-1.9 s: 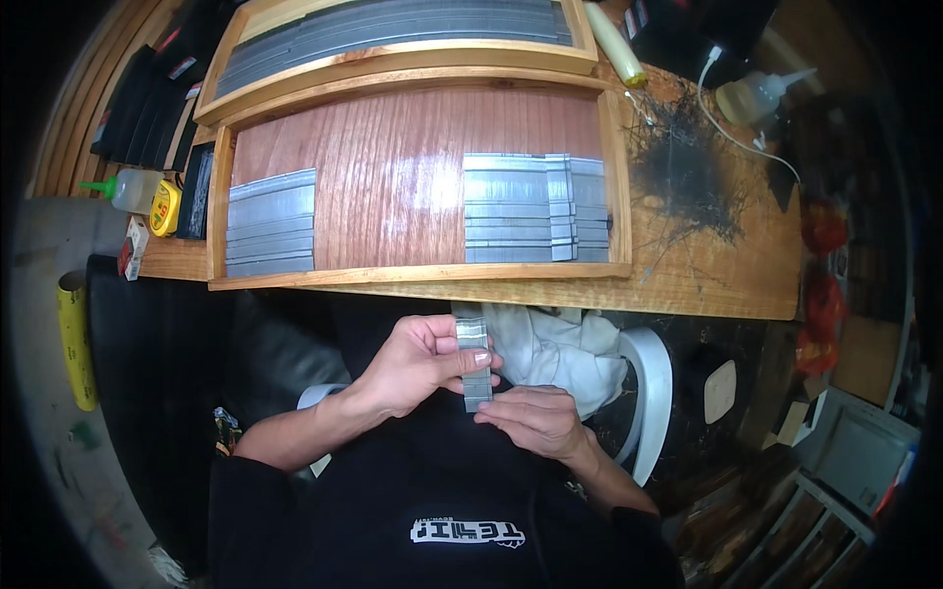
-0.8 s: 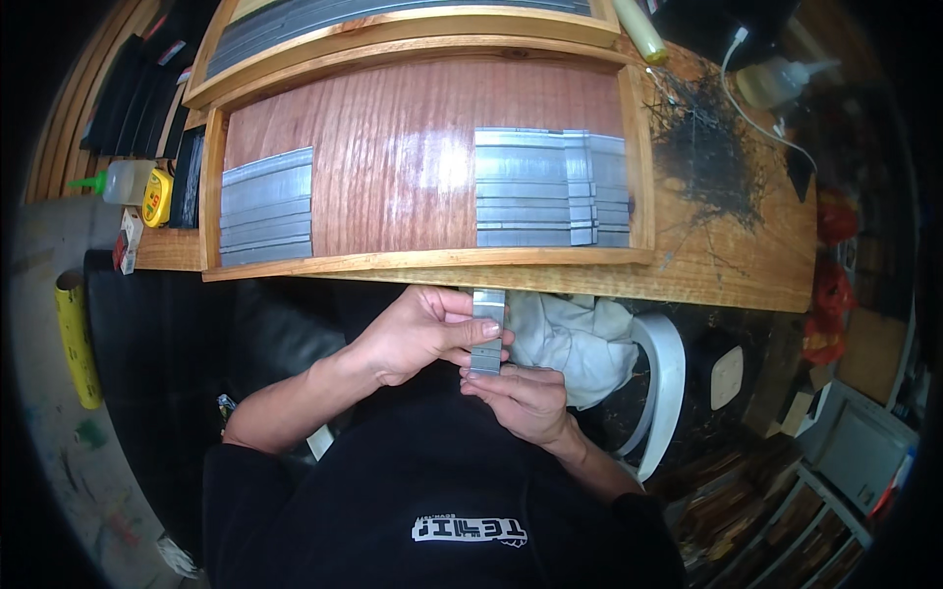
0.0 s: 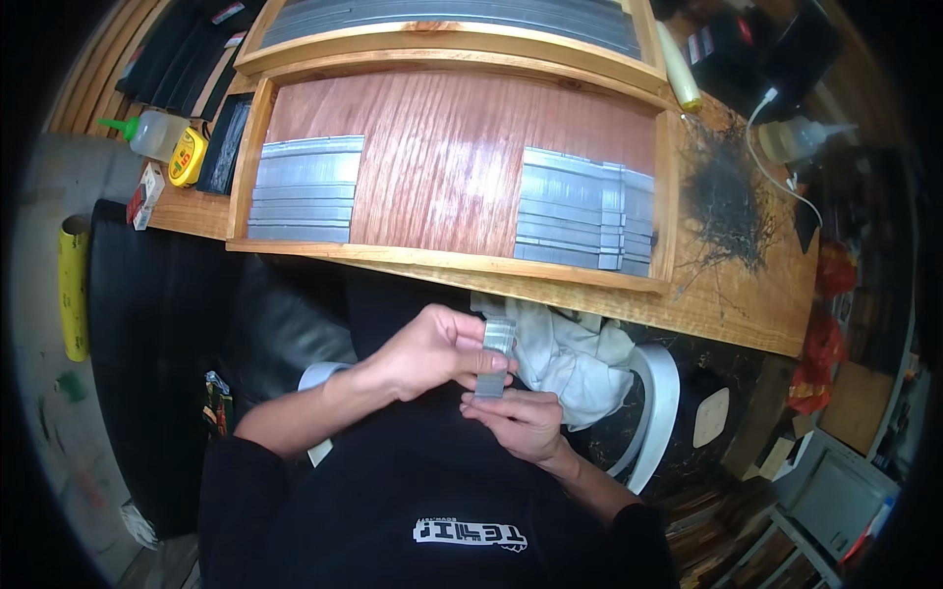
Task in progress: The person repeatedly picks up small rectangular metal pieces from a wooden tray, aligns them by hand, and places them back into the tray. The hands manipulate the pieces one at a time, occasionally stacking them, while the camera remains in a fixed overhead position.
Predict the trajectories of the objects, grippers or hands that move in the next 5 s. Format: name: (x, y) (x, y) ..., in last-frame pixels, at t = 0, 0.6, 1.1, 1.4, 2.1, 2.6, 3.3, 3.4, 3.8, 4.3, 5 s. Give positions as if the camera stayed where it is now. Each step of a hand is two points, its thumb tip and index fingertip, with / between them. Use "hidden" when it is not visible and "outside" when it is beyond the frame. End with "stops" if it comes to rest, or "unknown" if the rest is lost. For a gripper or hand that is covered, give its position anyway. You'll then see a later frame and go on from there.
bundle of thin silver metal pieces: (495, 358) (495, 360) (494, 372) (520, 366) (501, 358) (493, 361) (503, 372) (504, 370) (520, 354) (493, 376) (464, 357)
left hand: (502, 359)/(514, 347) (509, 357)/(517, 342) (507, 373)/(518, 364) (518, 367)/(539, 347) (508, 382)/(518, 366) (507, 355)/(509, 356) (518, 377)/(520, 374) (514, 376)/(518, 371) (508, 332)/(542, 321) (508, 379)/(520, 373) (471, 360)/(481, 346)
right hand: (471, 413)/(469, 400) (651, 399)/(610, 367) (683, 366)/(610, 345) (510, 374)/(531, 330) (572, 388)/(561, 353) (531, 346)/(537, 331) (544, 314)/(550, 307) (554, 323)/(568, 312) (508, 364)/(515, 320) (493, 353)/(490, 338) (467, 358)/(467, 344)

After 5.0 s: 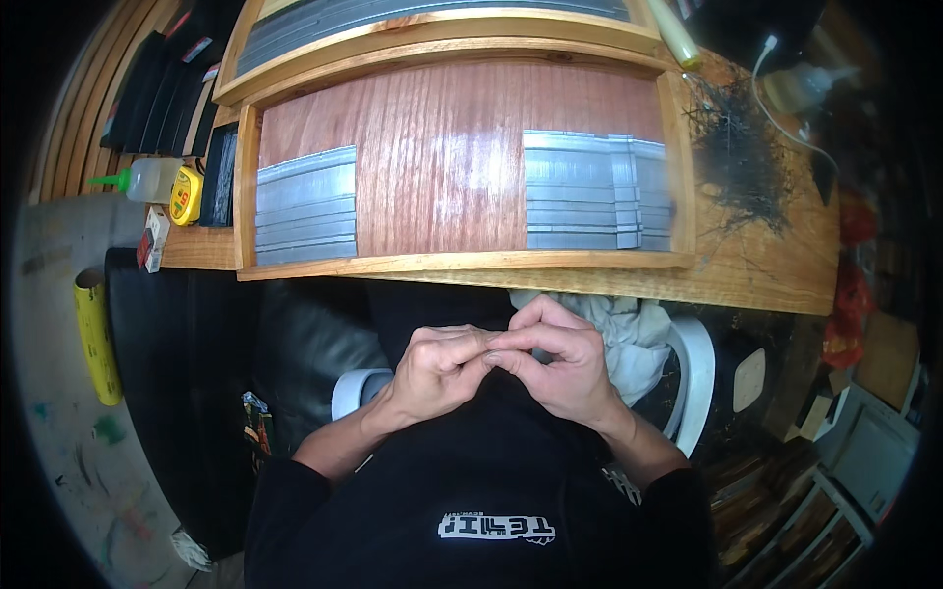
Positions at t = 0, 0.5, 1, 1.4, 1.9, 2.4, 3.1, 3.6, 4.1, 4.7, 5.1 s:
bundle of thin silver metal pieces: (491, 353) (491, 356) (500, 353) (492, 354) (500, 356) (500, 357) (500, 358) (503, 357) (510, 352) (513, 351) (518, 329)
left hand: (499, 355)/(507, 340) (503, 361)/(515, 346) (508, 360)/(516, 352) (499, 358)/(509, 353) (502, 361)/(514, 351) (505, 361)/(516, 349) (507, 363)/(517, 349) (510, 363)/(520, 350) (516, 360)/(523, 344) (528, 341)/(548, 318) (519, 310)/(550, 289)
right hand: (493, 354)/(491, 341) (489, 364)/(494, 348) (491, 363)/(500, 343) (489, 361)/(494, 342) (503, 367)/(506, 345) (502, 366)/(508, 349) (503, 366)/(507, 349) (509, 360)/(511, 349) (515, 356)/(519, 343) (619, 342)/(625, 337) (534, 334)/(536, 319)

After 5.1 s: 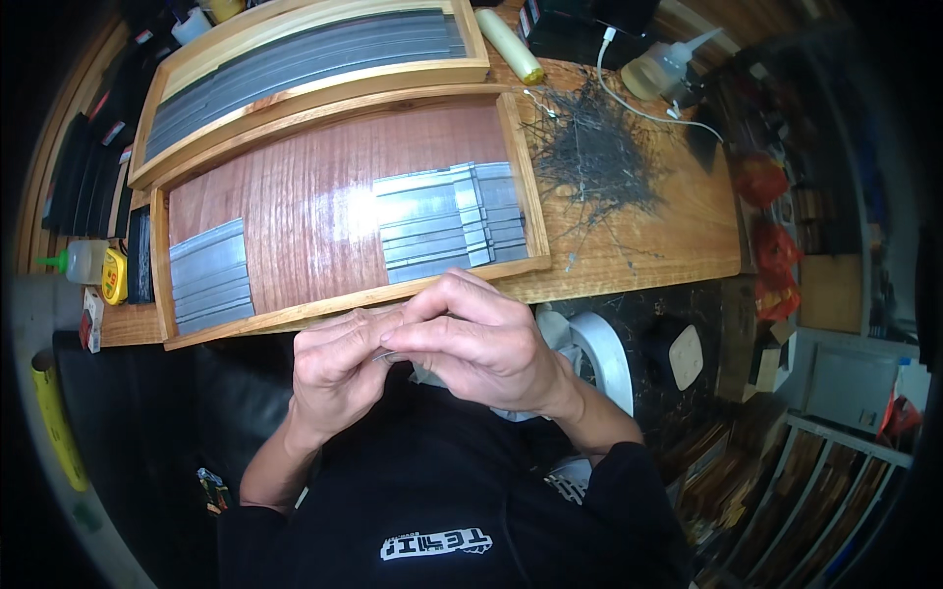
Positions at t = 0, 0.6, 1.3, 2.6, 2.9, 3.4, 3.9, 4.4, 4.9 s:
bundle of thin silver metal pieces: (389, 355) (412, 382) (391, 382) (406, 383) (405, 385) stops
left hand: (395, 340)/(412, 314) (421, 376)/(432, 369) (404, 384)/(409, 370) (416, 389)/(419, 372) (412, 393)/(418, 379) (414, 395)/(422, 378) (409, 394)/(418, 384) (409, 396)/(418, 388) (416, 393)/(415, 379)
right hand: (400, 356)/(392, 341) (414, 356)/(406, 354) (392, 384)/(386, 371) (410, 392)/(405, 370) (408, 395)/(406, 380) (408, 397)/(408, 383) (405, 395)/(400, 379) stops

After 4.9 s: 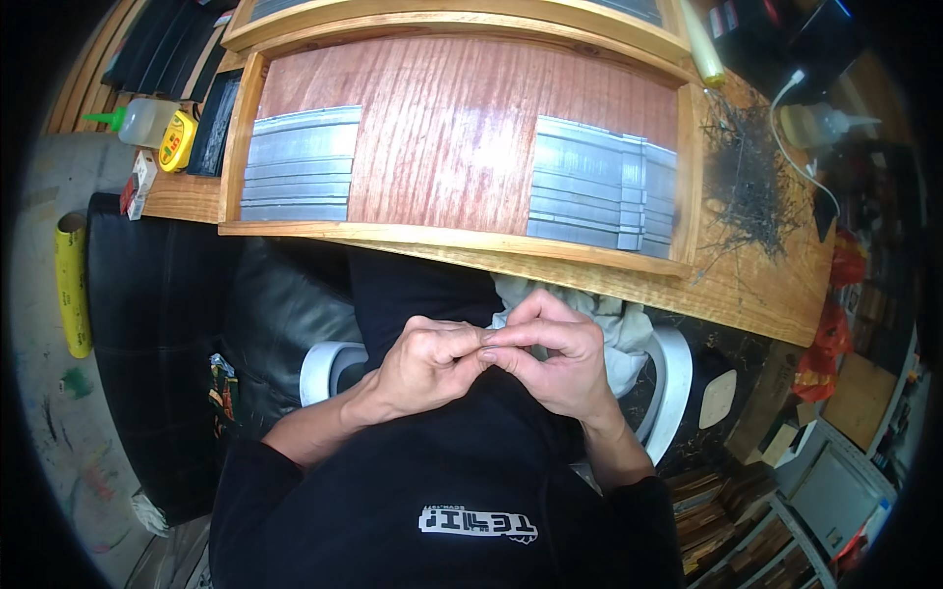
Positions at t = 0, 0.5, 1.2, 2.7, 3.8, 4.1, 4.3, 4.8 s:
bundle of thin silver metal pieces: (485, 348) (483, 347) (510, 320) (469, 347) (474, 346) (484, 344) (502, 335) (548, 343)
left hand: (496, 356)/(501, 341) (493, 355)/(504, 338) (521, 302)/(546, 295) (479, 348)/(488, 334) (490, 353)/(495, 332) (492, 348)/(502, 328) (504, 336)/(518, 317) (548, 341)/(582, 316)
right hand: (485, 354)/(485, 335) (485, 354)/(483, 338) (511, 331)/(512, 301) (473, 353)/(471, 336) (481, 350)/(483, 339) (586, 368)/(593, 364) (798, 302)/(803, 299) (603, 357)/(618, 352)

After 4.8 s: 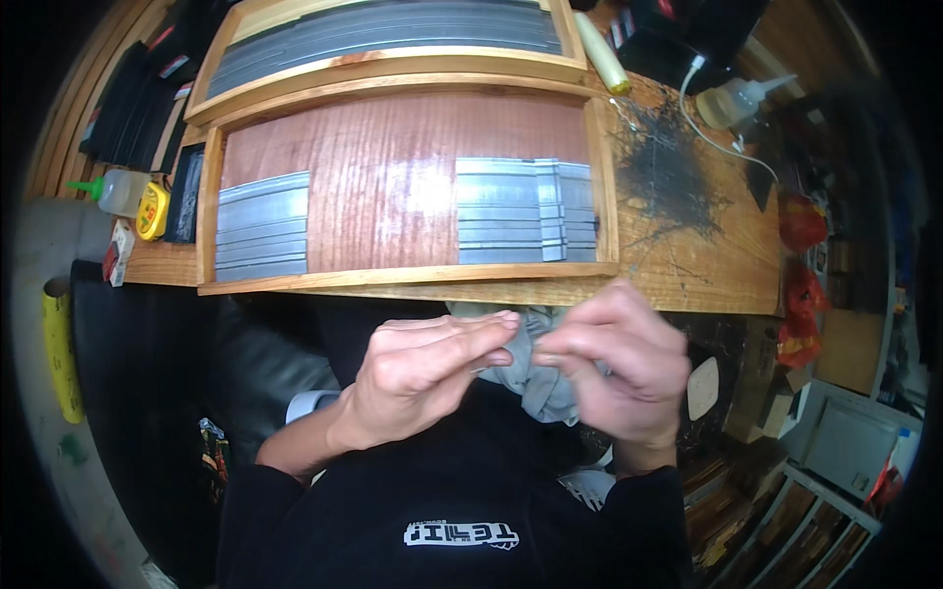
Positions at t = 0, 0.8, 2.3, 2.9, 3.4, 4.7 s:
bundle of thin silver metal pieces: (492, 353) (457, 352) (447, 368) (446, 370) (447, 372) (458, 366)
left hand: (494, 352)/(516, 324) (468, 340)/(481, 340) (462, 381)/(469, 367) (454, 378)/(458, 364) (454, 382)/(461, 366) (464, 378)/(467, 372)
right hand: (541, 356)/(549, 347) (464, 322)/(450, 325) (457, 368)/(442, 348) (449, 375)/(444, 360) (449, 380)/(452, 367) (451, 374)/(454, 352)

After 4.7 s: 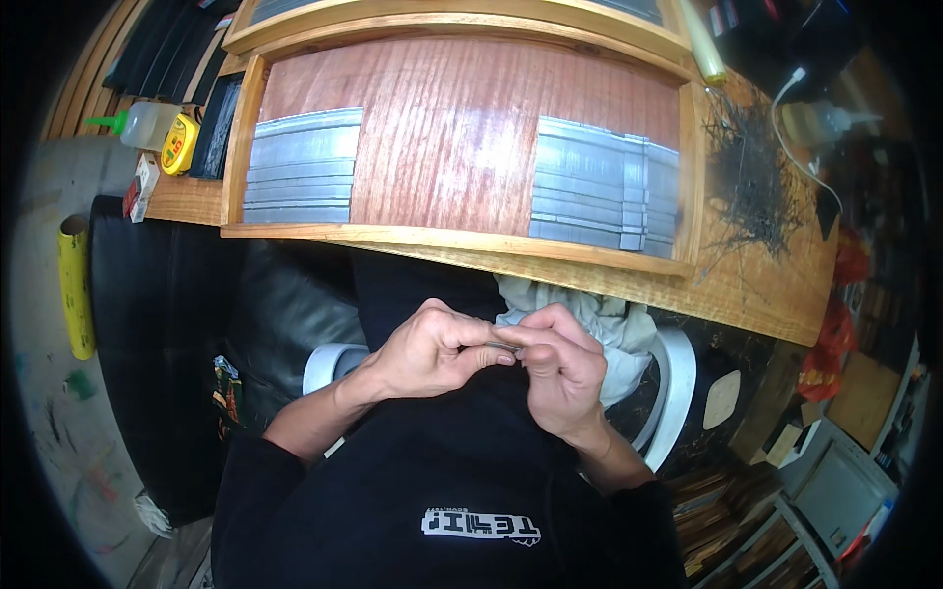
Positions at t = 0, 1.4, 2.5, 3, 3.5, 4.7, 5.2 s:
left hand: (506, 358)/(509, 351) (498, 358)/(511, 348) (498, 351)/(505, 334) (496, 357)/(505, 339) (499, 356)/(503, 337) (500, 351)/(505, 333) (507, 352)/(514, 333)
right hand: (495, 354)/(502, 330) (491, 357)/(498, 341) (494, 351)/(498, 336) (490, 354)/(497, 340) (493, 352)/(499, 337) (499, 343)/(507, 336) (541, 341)/(553, 339)

